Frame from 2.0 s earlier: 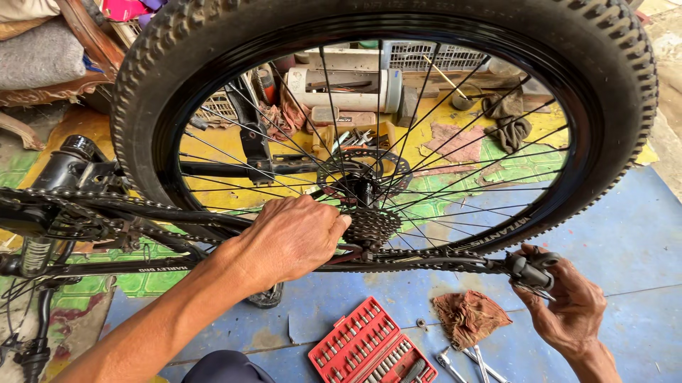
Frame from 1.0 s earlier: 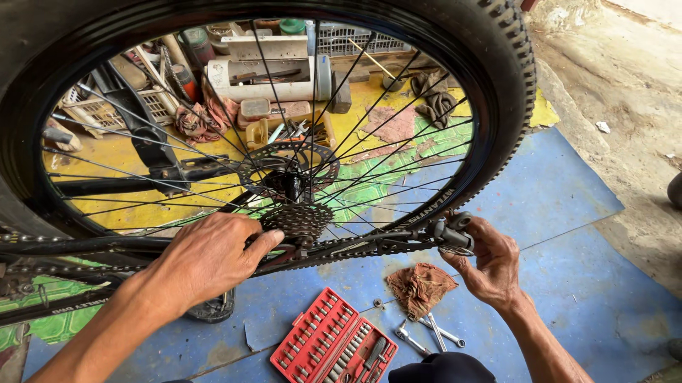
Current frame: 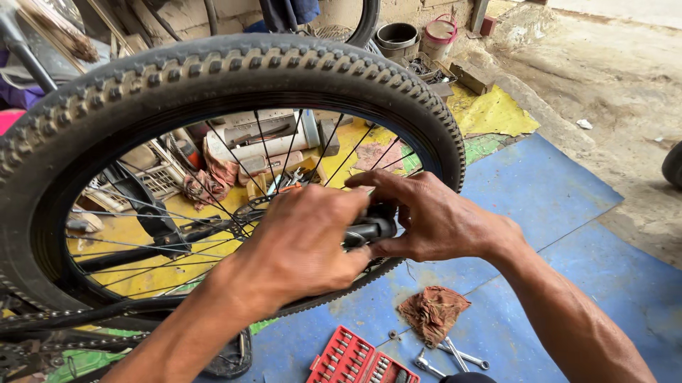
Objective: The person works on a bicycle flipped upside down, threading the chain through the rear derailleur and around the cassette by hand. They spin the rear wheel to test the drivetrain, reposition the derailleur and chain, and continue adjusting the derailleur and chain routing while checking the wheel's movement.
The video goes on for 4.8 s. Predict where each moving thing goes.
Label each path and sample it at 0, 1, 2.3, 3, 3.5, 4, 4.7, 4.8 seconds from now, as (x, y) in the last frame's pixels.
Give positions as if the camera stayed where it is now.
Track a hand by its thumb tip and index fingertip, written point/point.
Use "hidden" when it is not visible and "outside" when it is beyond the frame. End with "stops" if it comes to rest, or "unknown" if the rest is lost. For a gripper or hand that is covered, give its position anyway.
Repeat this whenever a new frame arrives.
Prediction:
black rear derailleur: (371, 226) (368, 229) (406, 265) (366, 298) (372, 309) (354, 298) (358, 291) (359, 289)
bicycle chain: (139, 309) (124, 324) (178, 329) (172, 340) (177, 343) (197, 313) (101, 308) (92, 309)
left hand: (367, 243)/(355, 221) (367, 261)/(350, 228) (337, 277)/(340, 268) (346, 293)/(343, 287) (350, 299)/(352, 290) (362, 344)/(366, 308) (251, 292)/(246, 274) (239, 286)/(232, 269)
right hand: (384, 246)/(356, 179) (385, 257)/(374, 217) (394, 279)/(392, 252) (383, 302)/(360, 261) (359, 291)/(371, 297) (380, 313)/(373, 304) (360, 289)/(355, 286) (363, 293)/(356, 292)

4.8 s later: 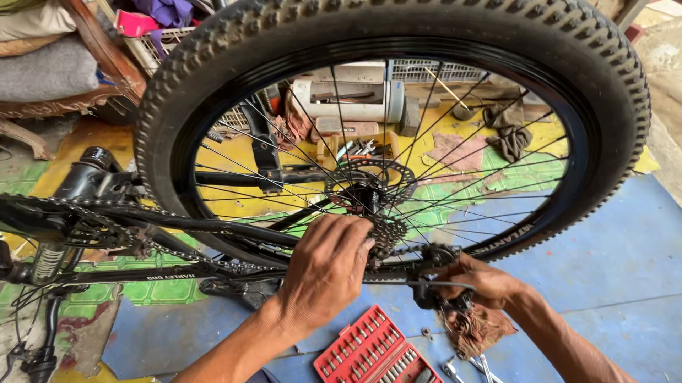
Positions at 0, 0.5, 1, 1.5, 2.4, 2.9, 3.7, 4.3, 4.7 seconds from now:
bicycle chain: (234, 222) (220, 226) (226, 228) (240, 216) (273, 236) (266, 263) (238, 224) (240, 222) (230, 224)
left hand: (369, 244)/(368, 225) (360, 232)/(346, 216) (352, 223)/(341, 217) (397, 257)/(377, 207) (444, 256)/(443, 238) (447, 262)/(452, 249) (368, 229)/(358, 225) (356, 225)/(347, 219) (359, 226)/(350, 225)
right hand: (445, 287)/(433, 283) (454, 277)/(440, 271) (466, 278)/(436, 262) (458, 292)/(426, 274) (461, 288)/(427, 269) (425, 299)/(426, 283) (431, 298)/(423, 272) (431, 294)/(427, 272) (432, 295)/(432, 281)

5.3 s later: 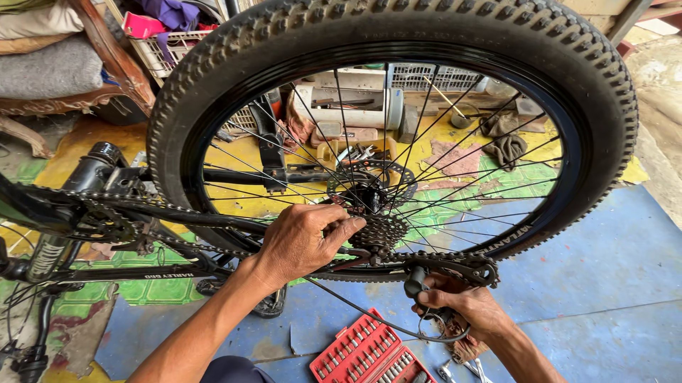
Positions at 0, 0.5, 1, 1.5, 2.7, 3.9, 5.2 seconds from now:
black rear derailleur: (437, 283) (436, 284) (439, 286) (440, 287) (422, 301) (429, 293) (420, 296)
bicycle chain: (229, 218) (232, 217) (247, 218) (247, 219) (247, 220) (221, 227) (237, 221)
left hand: (363, 225)/(347, 228) (360, 225)/(347, 226) (360, 225)/(349, 223) (361, 228)/(348, 226) (365, 235)/(343, 232) (322, 232)/(312, 238) (337, 235)/(319, 231)
right hand: (426, 296)/(424, 277) (425, 297)/(425, 279) (426, 298)/(429, 285) (421, 302)/(418, 289) (409, 315)/(411, 310) (432, 316)/(416, 300) (412, 308)/(406, 302)

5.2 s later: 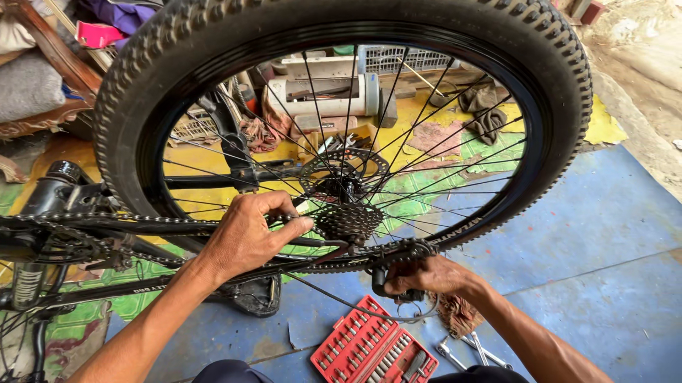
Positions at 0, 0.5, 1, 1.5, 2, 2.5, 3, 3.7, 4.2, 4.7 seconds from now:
black rear derailleur: (399, 274) (401, 275) (401, 277) (393, 293) (382, 294) (382, 295) (373, 291) (318, 292) stops
bicycle chain: (202, 221) (200, 218) (202, 219) (205, 219) (205, 220) (205, 221) (202, 220) (190, 218) (180, 220) (172, 222)
left hand: (306, 224)/(289, 223) (310, 219)/(290, 218) (310, 218)/(291, 218) (310, 219)/(290, 221) (314, 220)/(292, 224) (313, 219)/(291, 222) (311, 221)/(289, 224) (302, 223)/(280, 222) (295, 228)/(274, 225) (288, 230)/(268, 226)
right hand: (394, 287)/(389, 282) (395, 286)/(392, 280) (393, 288)/(390, 281) (380, 305)/(372, 280) (383, 314)/(373, 299) (388, 314)/(376, 298) (379, 300)/(372, 294) (385, 263)/(377, 243) (345, 264)/(365, 279) (337, 255)/(355, 275)

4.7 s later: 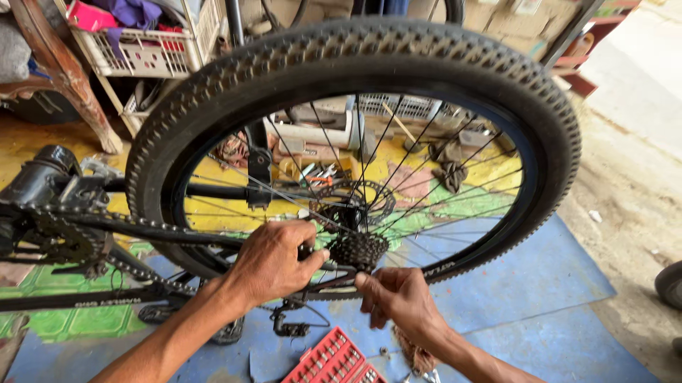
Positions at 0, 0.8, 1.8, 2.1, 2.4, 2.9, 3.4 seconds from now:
bicycle chain: (208, 233) (191, 232) (169, 233) (178, 235) (173, 237) (182, 241) (199, 242)
rear bicycle wheel with knobby tire and cassette: (354, 202) (346, 201) (330, 203) (360, 186) (394, 166) (455, 192) (509, 219)
left hand: (325, 255)/(303, 248) (317, 256)/(299, 253) (305, 262)/(285, 255) (305, 262)/(288, 252) (303, 272)/(282, 262) (312, 271)/(289, 263) (321, 272)/(299, 263)
right hand: (358, 284)/(368, 305) (349, 59)/(424, 46) (329, 63)/(401, 37) unknown

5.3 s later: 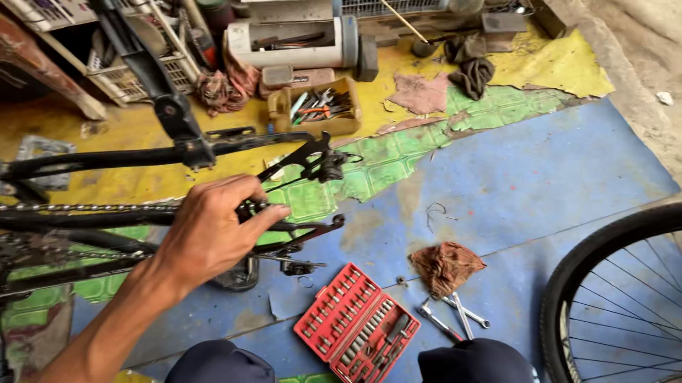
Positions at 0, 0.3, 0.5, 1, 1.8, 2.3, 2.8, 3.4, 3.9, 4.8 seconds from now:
black rear derailleur: (297, 265) (297, 265) (297, 265) (324, 250) (309, 258) (399, 229) (469, 199) (430, 188) (428, 171) (440, 154)
bicycle chain: (160, 207) (143, 211) (130, 213) (80, 198) (9, 212) (189, 170) (270, 201) (273, 223) (283, 282) (256, 219)
left hand: (282, 215)/(255, 207) (279, 212)/(250, 204) (279, 203)/(249, 195) (260, 166)/(234, 160) (218, 160)/(203, 168) (138, 126)/(144, 143) (251, 203)/(235, 197) (298, 190)/(300, 167) (438, 217)/(447, 172) (452, 189)/(446, 159)

